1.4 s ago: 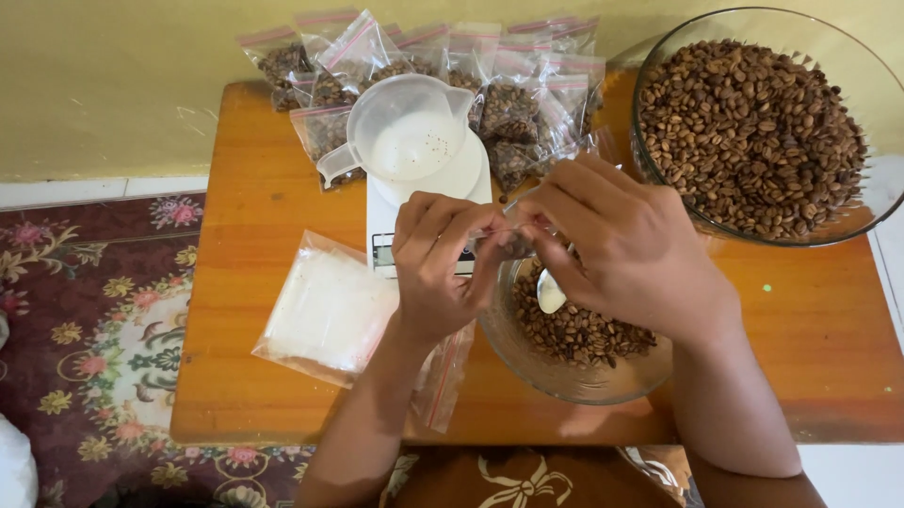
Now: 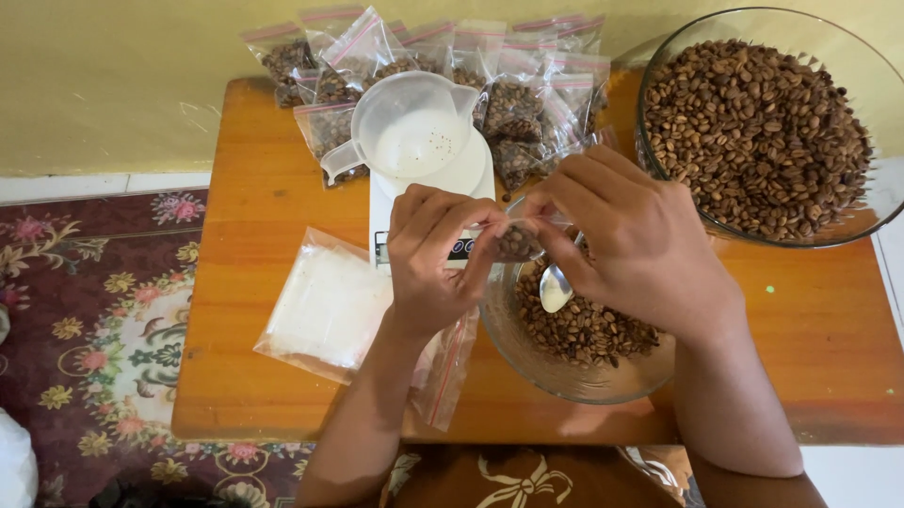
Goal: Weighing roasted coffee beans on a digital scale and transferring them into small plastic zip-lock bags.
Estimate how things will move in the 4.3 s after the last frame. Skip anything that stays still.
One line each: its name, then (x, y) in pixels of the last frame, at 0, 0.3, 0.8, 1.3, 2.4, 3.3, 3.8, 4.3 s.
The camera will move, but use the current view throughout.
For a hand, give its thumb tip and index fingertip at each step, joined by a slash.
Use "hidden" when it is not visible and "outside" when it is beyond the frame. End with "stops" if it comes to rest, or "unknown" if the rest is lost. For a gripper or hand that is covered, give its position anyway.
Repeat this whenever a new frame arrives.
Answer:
small zip-lock bag of coffee beans: (518, 237) (520, 240) (520, 237) (519, 242) (534, 237) (536, 237) (566, 240) (537, 190)
left hand: (503, 224)/(504, 220) (511, 224)/(508, 220) (497, 225)/(493, 218) (523, 240)/(509, 217) (504, 229)/(504, 221) (505, 230)/(502, 224) (561, 263)/(555, 216) (521, 202)/(517, 187)
right hand: (546, 211)/(557, 211) (539, 212)/(552, 212) (535, 206)/(534, 201) (530, 221)/(544, 218) (565, 212)/(575, 205) (599, 220)/(597, 216) (643, 209)/(639, 197) (652, 190)/(673, 164)

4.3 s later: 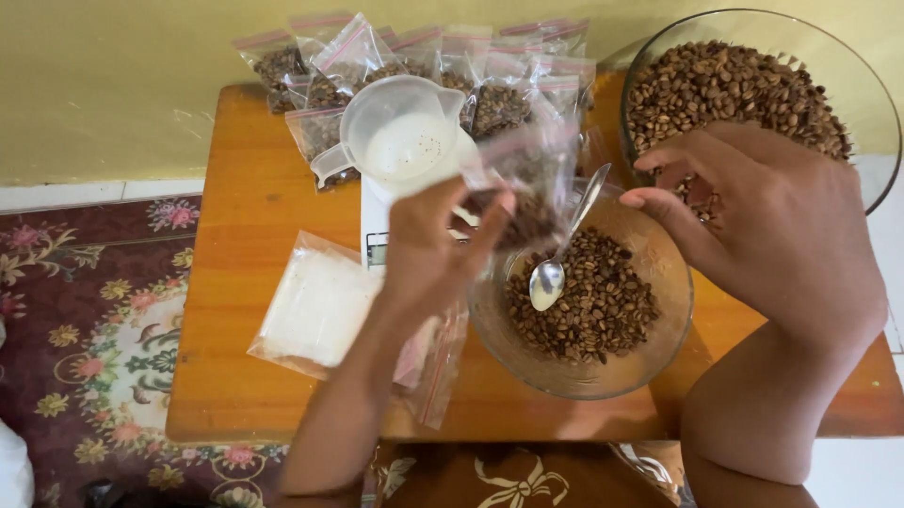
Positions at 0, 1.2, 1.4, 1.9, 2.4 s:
small zip-lock bag of coffee beans: (525, 190) (433, 42) stops
metal spoon: (561, 251) (579, 249) (579, 254) (565, 255) (566, 257)
left hand: (509, 202)/(506, 188) outside outside (297, 147)/(304, 132) (317, 155)/(354, 171)
right hand: (637, 189)/(657, 163) (576, 258)/(572, 217) (594, 251)/(574, 216) (581, 238)/(566, 209) (601, 214)/(619, 222)

